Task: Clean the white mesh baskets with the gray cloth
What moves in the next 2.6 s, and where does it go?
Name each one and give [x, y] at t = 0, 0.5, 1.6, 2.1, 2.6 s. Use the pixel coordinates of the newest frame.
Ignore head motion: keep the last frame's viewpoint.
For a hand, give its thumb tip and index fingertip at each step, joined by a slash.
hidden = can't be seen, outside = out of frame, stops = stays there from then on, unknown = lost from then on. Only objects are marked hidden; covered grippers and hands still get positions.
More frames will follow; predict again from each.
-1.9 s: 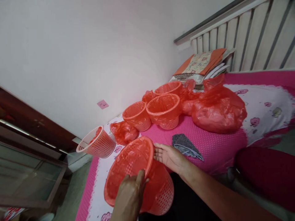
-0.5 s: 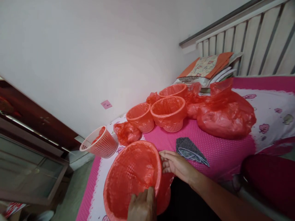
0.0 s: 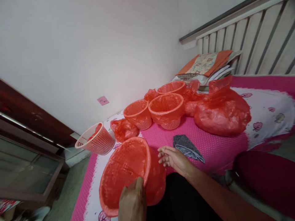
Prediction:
mesh basket lined with a red bag: [131, 176] [143, 180] [144, 174] [144, 163] hidden
left hand: [135, 184]/[140, 190] [158, 203]/[164, 203] unknown
right hand: [160, 150]/[159, 152] [158, 151]/[160, 151] [160, 147]/[161, 145] [161, 145]/[162, 146] unknown

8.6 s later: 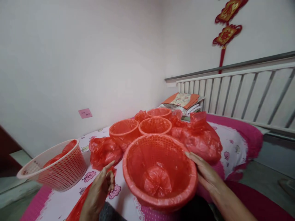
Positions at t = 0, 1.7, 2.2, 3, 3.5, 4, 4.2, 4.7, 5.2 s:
mesh basket lined with a red bag: [159, 172] [190, 156] [189, 156] [189, 155] [189, 154] [189, 160] stops
left hand: [107, 166]/[116, 162] [114, 173]/[117, 170] [114, 175]/[116, 170] [161, 170]/[156, 152] [169, 176]/[166, 155] [155, 189]/[155, 178] [142, 213]/[141, 194] [93, 217]/[93, 201] [86, 200]/[80, 207]
right hand: [183, 153]/[181, 152] [211, 148]/[209, 145] unknown

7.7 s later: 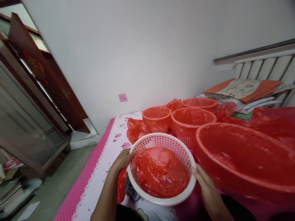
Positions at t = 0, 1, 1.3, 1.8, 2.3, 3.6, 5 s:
red plastic bag with trash inside: [161, 172] [161, 172] [161, 172] [162, 169] [163, 167] [169, 172] [162, 158]
left hand: [138, 152]/[136, 157] [140, 149]/[143, 138] [140, 150]/[142, 138] [140, 150]/[143, 139] [142, 147]/[143, 139] [157, 179]/[154, 182] [145, 144]/[144, 147]

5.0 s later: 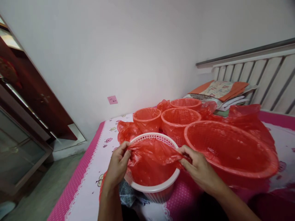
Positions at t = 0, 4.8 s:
white mesh basket: [153, 168] [110, 152]
red plastic bag with trash inside: [153, 161] [150, 145]
left hand: [135, 149]/[135, 151] [88, 166]/[86, 161]
right hand: [177, 157]/[174, 156] [161, 161]/[157, 154]

